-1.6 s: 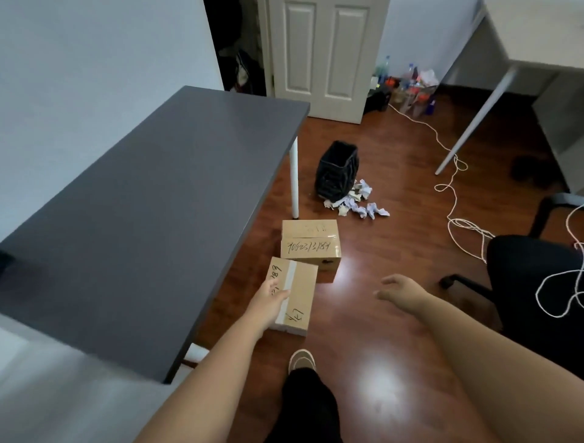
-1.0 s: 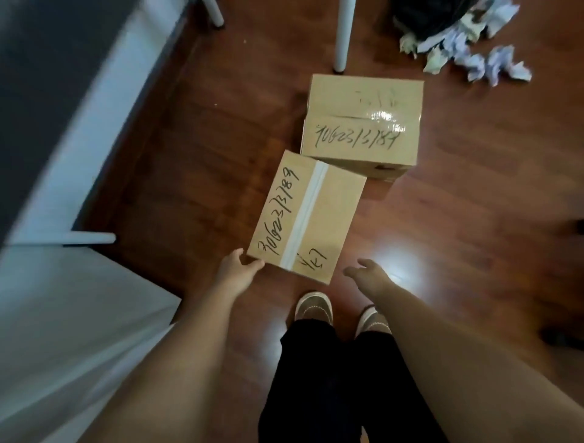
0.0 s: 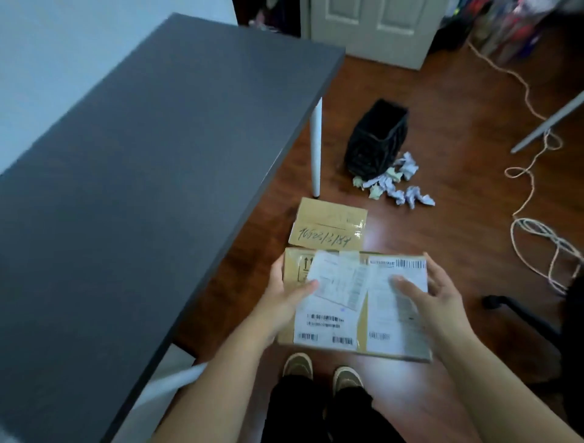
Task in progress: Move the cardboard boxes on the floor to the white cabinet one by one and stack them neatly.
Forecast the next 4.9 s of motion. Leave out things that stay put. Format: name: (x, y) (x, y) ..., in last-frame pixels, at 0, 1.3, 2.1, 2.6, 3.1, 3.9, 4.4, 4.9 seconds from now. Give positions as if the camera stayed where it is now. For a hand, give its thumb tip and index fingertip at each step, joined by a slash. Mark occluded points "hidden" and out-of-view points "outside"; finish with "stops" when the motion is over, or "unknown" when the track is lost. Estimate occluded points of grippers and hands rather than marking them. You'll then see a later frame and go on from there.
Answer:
cardboard box with clear tape: (328, 227) (328, 227) (328, 227) (328, 227) (328, 227) (328, 227) (332, 221) (402, 154)

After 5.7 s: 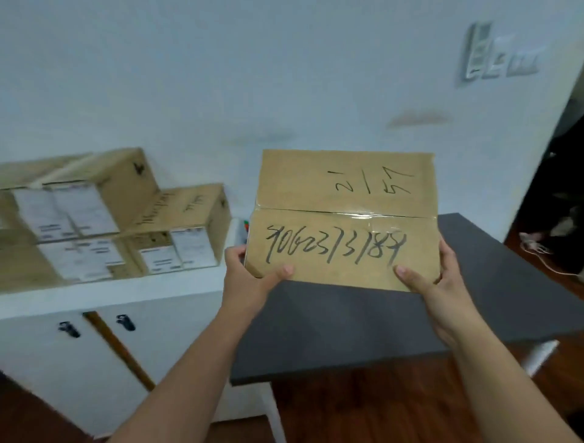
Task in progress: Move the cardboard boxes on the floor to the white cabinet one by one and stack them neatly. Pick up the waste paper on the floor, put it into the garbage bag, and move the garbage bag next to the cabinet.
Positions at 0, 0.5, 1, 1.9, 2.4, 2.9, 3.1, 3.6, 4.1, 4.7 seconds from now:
cardboard box with clear tape: (345, 219) (124, 185) (160, 194) (146, 174) (143, 173) (162, 181) hidden hidden hidden hidden
left hand: (291, 266)/(253, 247) (82, 234)/(45, 230) (186, 246)/(184, 212) (156, 218)/(141, 193) (143, 200)/(117, 175) (281, 265)/(285, 223) (396, 332)/(404, 275) outside outside outside
right hand: (394, 273)/(427, 232) (187, 196)/(207, 168) (214, 162)/(225, 154) (181, 197)/(189, 167) (200, 186)/(200, 187) (331, 247)/(342, 243) (503, 379)/(538, 375) outside outside outside

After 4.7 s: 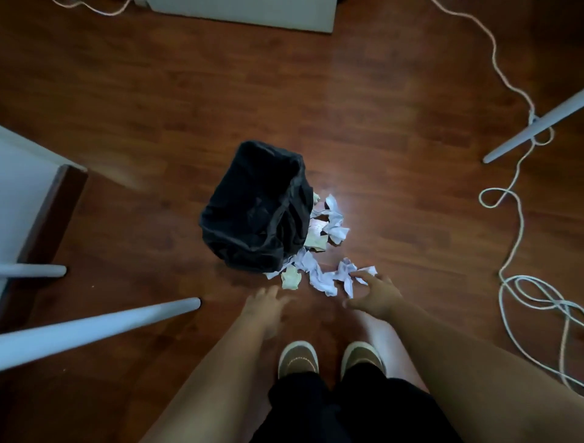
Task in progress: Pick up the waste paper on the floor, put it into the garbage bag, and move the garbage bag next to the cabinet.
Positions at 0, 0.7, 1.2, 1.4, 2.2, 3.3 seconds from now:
crumpled white and yellow paper: (290, 271) (298, 265) (294, 277) (315, 242) (231, 215) (206, 195)
crumpled white paper: (341, 277) (333, 278) (328, 290) (346, 259) (250, 188) (222, 175)
left hand: (280, 321)/(295, 292) (295, 288)/(308, 246) (293, 288)/(296, 288) (314, 259)/(310, 258) (236, 214)/(240, 208) (308, 243)/(324, 195)
right hand: (341, 305)/(349, 274) (330, 290)/(334, 256) (334, 293)/(330, 281) (348, 262)/(346, 260) (261, 199)/(262, 168) (327, 248)/(324, 214)

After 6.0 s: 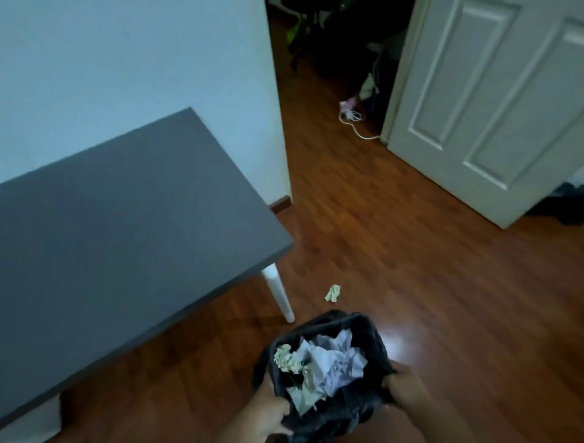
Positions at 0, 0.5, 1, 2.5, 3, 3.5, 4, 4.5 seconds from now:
bin with black garbage bag: hidden outside outside (327, 224) (322, 236) (317, 235) (318, 232) (322, 235)
small crumpled yellow paper: (333, 293) (333, 293) (333, 293) (333, 293) (333, 293) (336, 290) (329, 234) (304, 234)

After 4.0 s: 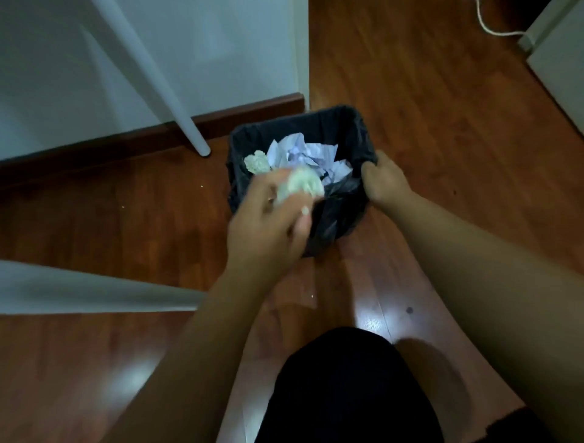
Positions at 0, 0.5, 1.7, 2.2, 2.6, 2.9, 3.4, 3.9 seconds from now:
bin with black garbage bag: (303, 174) (303, 183) hidden hidden hidden hidden outside outside
small crumpled yellow paper: (300, 186) (261, 167) stops
left hand: (304, 203)/(306, 195) (257, 189)/(242, 173) unknown

